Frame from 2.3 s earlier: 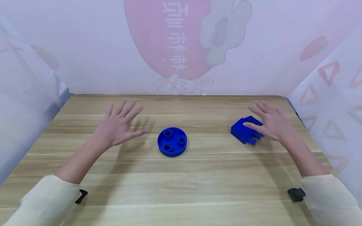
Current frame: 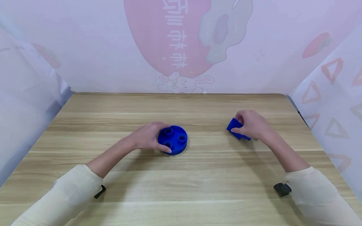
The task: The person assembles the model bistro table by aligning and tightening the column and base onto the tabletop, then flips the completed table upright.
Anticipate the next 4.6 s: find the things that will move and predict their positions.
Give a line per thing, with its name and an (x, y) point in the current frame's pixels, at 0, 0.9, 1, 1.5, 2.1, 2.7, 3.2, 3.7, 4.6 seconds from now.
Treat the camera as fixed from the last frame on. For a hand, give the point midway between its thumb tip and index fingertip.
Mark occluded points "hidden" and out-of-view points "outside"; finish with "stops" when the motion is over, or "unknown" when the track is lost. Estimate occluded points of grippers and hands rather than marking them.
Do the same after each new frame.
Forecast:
blue square leg with threaded tip: (237, 129) (212, 122) (209, 123) (197, 124) (187, 128) (186, 129) (188, 131) stops
right hand: (227, 126) (206, 119) (203, 119) (193, 121) (183, 125) (182, 128) (184, 130) (182, 129) (181, 134)

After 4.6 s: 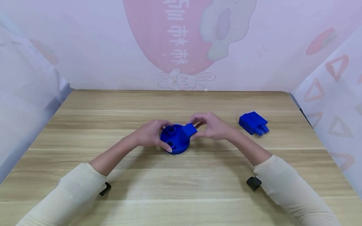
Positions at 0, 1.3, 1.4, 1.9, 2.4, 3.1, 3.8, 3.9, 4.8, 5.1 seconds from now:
blue square leg with threaded tip: (188, 132) (181, 131) (181, 130) (180, 130) (188, 128) stops
right hand: (182, 132) (173, 127) (174, 126) (174, 126) (177, 127) (180, 127) (179, 131) stops

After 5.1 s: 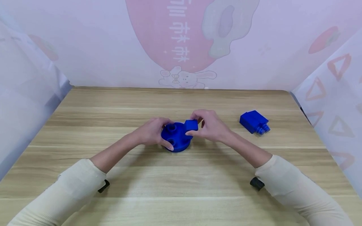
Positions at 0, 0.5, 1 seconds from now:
left hand: (168, 135) (168, 133) (185, 128)
right hand: (182, 129) (181, 128) (202, 115)

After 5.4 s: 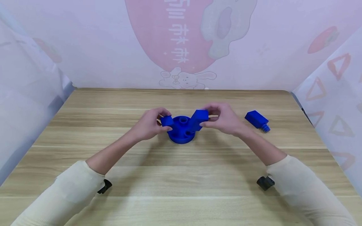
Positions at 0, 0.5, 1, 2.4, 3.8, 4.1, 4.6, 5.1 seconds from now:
blue square leg with threaded tip: (198, 120) (193, 123) (193, 125) (189, 131) (187, 125) (191, 123) (190, 123) (193, 126)
right hand: (194, 119) (187, 123) (186, 127) (180, 132) (179, 125) (181, 125) (184, 120) (185, 125)

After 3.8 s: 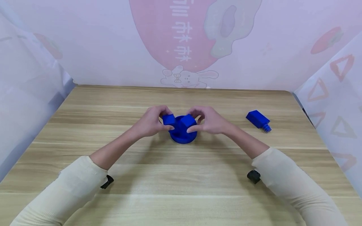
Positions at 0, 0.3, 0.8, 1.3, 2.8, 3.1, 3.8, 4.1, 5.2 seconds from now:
blue square leg with threaded tip: (188, 124) (193, 122) (192, 122) (194, 124) (194, 129) stops
left hand: (166, 122) (166, 123) (166, 123) (166, 123) (167, 123) (167, 123) (167, 123) (167, 123) (173, 119)
right hand: (181, 124) (182, 124) (185, 119) (187, 124) (186, 131) (186, 131) (186, 131) (186, 131) (200, 121)

